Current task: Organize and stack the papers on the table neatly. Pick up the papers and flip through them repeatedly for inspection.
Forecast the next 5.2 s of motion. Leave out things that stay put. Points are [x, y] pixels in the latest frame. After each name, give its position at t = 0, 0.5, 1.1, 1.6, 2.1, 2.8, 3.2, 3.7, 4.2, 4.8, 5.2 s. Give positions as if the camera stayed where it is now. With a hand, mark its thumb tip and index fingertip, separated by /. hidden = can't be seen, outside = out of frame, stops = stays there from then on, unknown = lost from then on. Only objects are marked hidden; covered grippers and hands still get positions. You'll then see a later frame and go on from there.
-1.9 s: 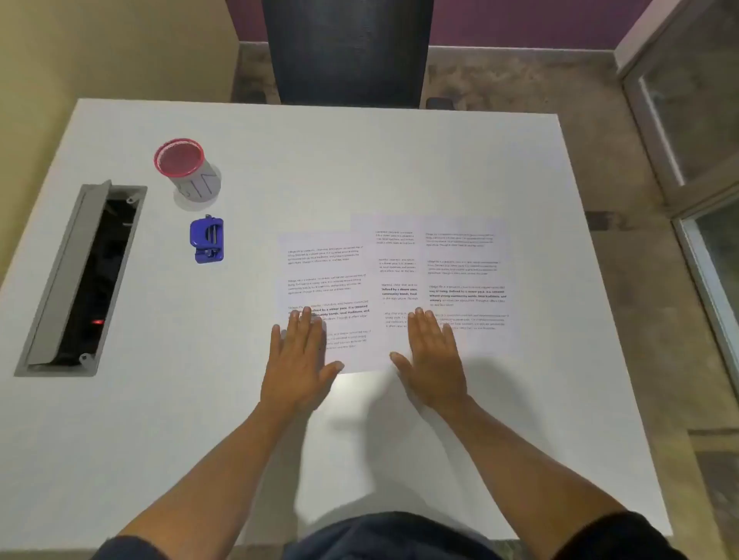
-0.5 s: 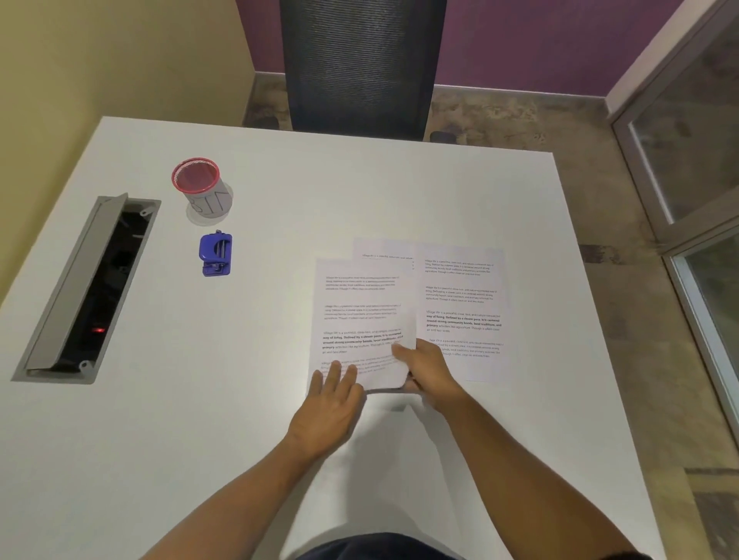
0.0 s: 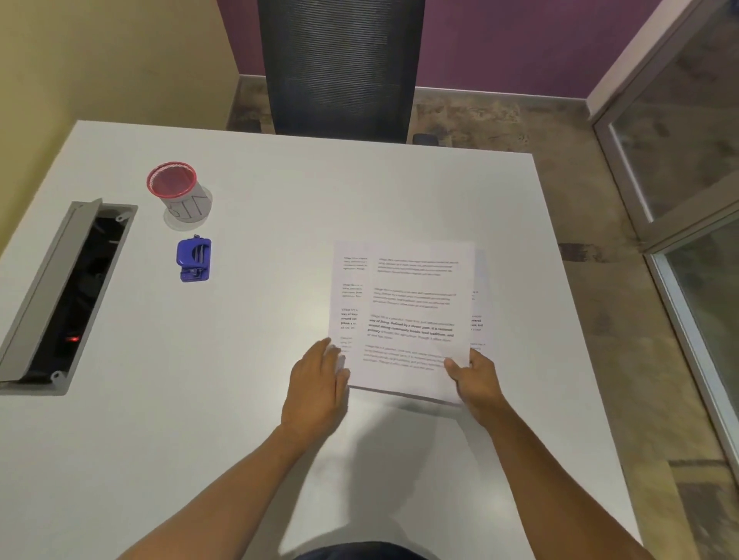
stack of printed papers: [410, 320] [415, 314] [412, 313] [391, 319] [379, 328] [378, 329] [397, 363] [391, 323] [383, 322] [381, 323] [387, 330]
left hand: [342, 368]/[340, 352] [355, 344]/[336, 348] [372, 351]/[338, 342] [377, 348]/[338, 335] [355, 347]/[336, 342] [349, 362]/[340, 336] [354, 395]/[350, 355] [338, 331]/[327, 305] [339, 330]/[318, 297] [332, 320]/[321, 295] [337, 331]/[334, 313]
right hand: [446, 363]/[446, 346] [484, 354]/[501, 346] [452, 350]/[480, 334] [427, 354]/[453, 331] [419, 371]/[438, 349] [423, 371]/[433, 359] [435, 356]/[434, 337] [432, 323]/[433, 306] [425, 335]/[435, 301] [425, 326]/[427, 305] [427, 343]/[430, 317]

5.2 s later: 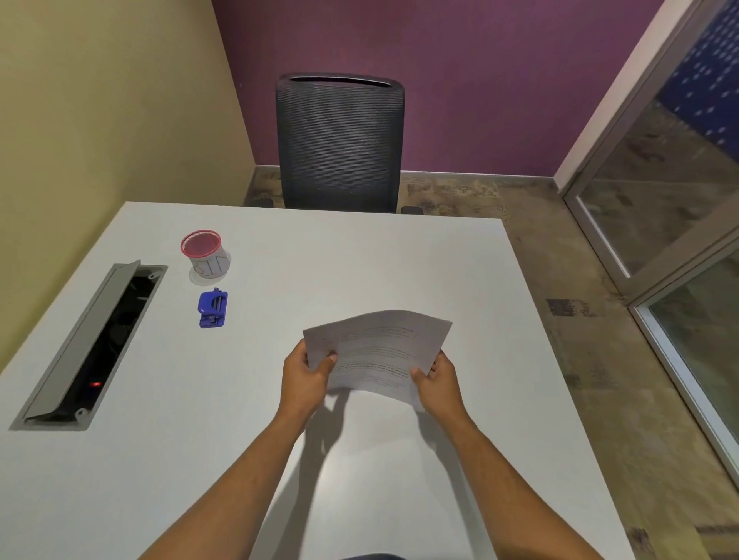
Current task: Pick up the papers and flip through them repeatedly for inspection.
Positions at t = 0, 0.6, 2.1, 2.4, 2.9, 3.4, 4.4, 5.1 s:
stack of printed papers: [376, 354] [370, 319] [369, 328] [361, 353] [364, 348] [367, 350] [387, 343] [375, 360]
left hand: [335, 354]/[332, 337] [326, 332]/[326, 320] [299, 342]/[292, 331] [296, 359]/[287, 346] [296, 354]/[295, 345] [299, 356]/[296, 350] [315, 351]/[318, 343] [322, 371]/[314, 355]
right hand: [412, 367]/[412, 344] [423, 394]/[439, 369] [442, 349]/[446, 339] [424, 373]/[428, 359] [426, 365]/[428, 355] [430, 369]/[430, 355] [420, 371]/[423, 349] [413, 363]/[407, 347]

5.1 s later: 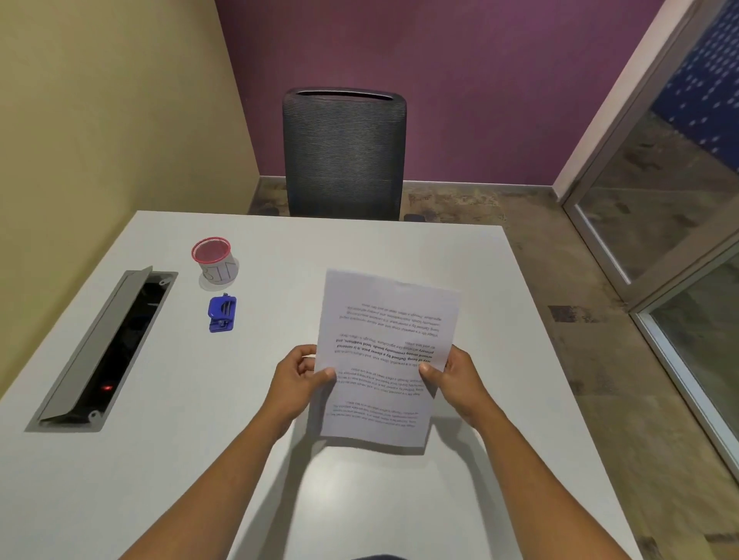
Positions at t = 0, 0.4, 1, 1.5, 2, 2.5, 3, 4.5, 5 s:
stack of printed papers: [383, 360] [381, 341] [376, 349] [377, 349] [386, 334] [386, 346] [375, 356] [396, 341] [371, 359]
left hand: [332, 371]/[324, 355] [331, 346]/[332, 328] [335, 345]/[331, 328] [336, 343]/[337, 334] [342, 341]/[347, 330] [304, 354]/[296, 339] [312, 355]/[309, 341] [317, 381]/[311, 373] [329, 352]/[325, 333]
right hand: [420, 362]/[414, 347] [416, 351]/[417, 333] [412, 355]/[412, 339] [415, 372]/[434, 347] [438, 368]/[439, 352] [447, 363]/[446, 354] [437, 366]/[440, 351] [437, 354]/[438, 342] [409, 361]/[410, 345]

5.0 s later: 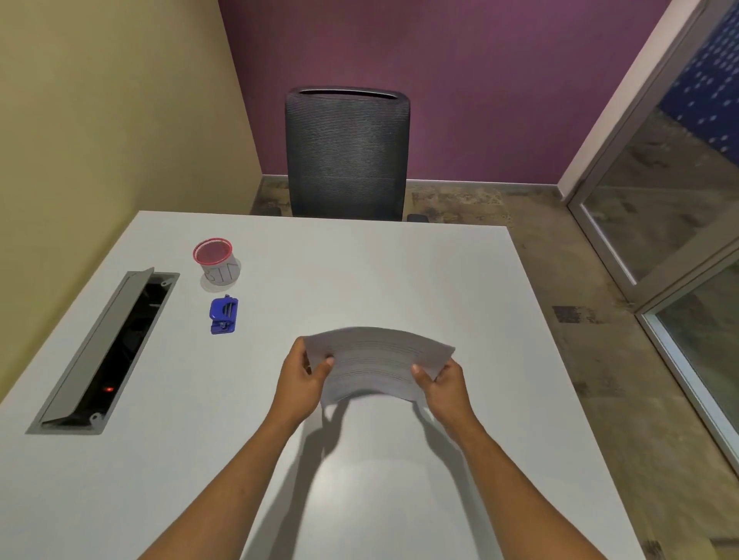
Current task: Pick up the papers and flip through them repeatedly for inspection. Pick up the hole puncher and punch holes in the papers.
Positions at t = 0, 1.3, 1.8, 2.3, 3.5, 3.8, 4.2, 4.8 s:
stack of printed papers: [374, 364] [366, 359] [368, 360] [379, 378] [392, 387] [386, 384] [380, 382] [378, 380]
blue hole puncher: [223, 314] [223, 314] [226, 320] [289, 353] [331, 378] stops
left hand: [331, 357]/[327, 338] [244, 312]/[240, 310] [218, 314]/[215, 310] [278, 348]/[278, 345] [325, 376]/[326, 367] [326, 376]/[325, 364] [327, 376]/[325, 363] [320, 342]/[320, 363]
right hand: [412, 366]/[413, 350] [393, 343]/[394, 336] [395, 344]/[396, 336] [409, 361]/[409, 353] [417, 369]/[418, 361] [413, 367]/[413, 357] [406, 365]/[405, 356] [413, 350]/[405, 364]

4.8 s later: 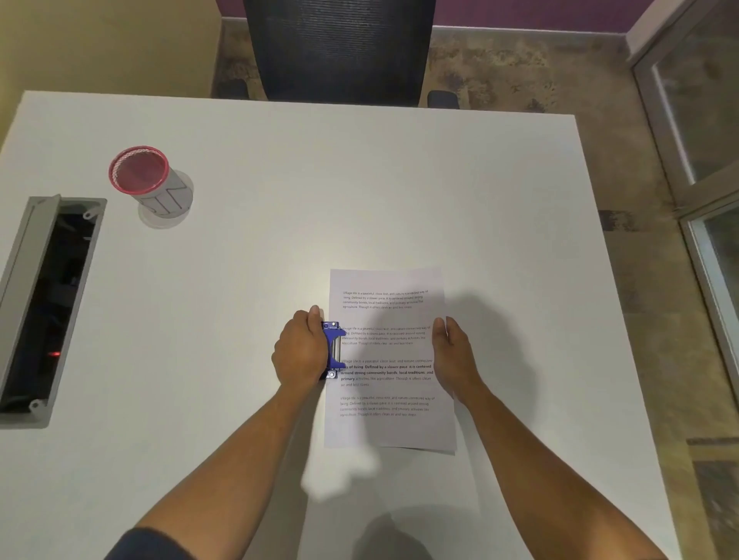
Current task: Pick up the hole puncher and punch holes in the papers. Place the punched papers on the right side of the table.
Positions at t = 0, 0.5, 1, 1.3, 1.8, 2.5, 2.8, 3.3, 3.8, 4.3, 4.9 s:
stack of printed papers: [389, 357] [388, 355] [390, 357] [389, 355] [394, 360] [431, 393] [438, 411] [479, 396] [532, 329] [540, 245] [538, 184]
blue hole puncher: [333, 349] [331, 351] [332, 350] [334, 348] [332, 348] [321, 351] [314, 348] stops
left hand: [311, 308]/[314, 333] [307, 321]/[307, 329] [307, 316]/[306, 328] [312, 306]/[311, 328] [329, 334]/[326, 338] [306, 333]/[302, 342] [380, 373]/[364, 351] [436, 376]/[426, 359] [498, 315]/[487, 304] [512, 228]/[501, 220] [512, 174]/[497, 166]
right hand: [436, 319]/[426, 335] [437, 321]/[428, 336] [424, 335]/[425, 318] [425, 336]/[427, 318] [433, 341]/[434, 322] [474, 381]/[479, 357] [486, 397]/[495, 370] [538, 398]/[539, 373] [581, 345]/[590, 326] [584, 252]/[589, 239] [578, 189]/[586, 182]

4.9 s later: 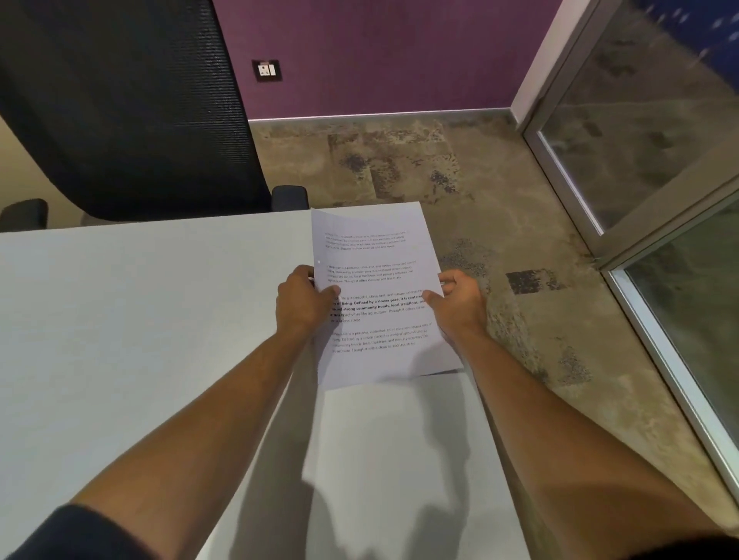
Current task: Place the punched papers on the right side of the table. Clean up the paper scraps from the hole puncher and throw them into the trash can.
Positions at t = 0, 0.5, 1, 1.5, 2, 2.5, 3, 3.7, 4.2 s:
left hand: [337, 287]/[320, 278] [337, 277]/[317, 267] [330, 284]/[294, 266] [264, 436]/[253, 413] outside outside outside outside outside
right hand: [425, 295]/[433, 284] [427, 284]/[441, 273] [444, 294]/[448, 291] [355, 445]/[376, 422] outside outside outside outside outside

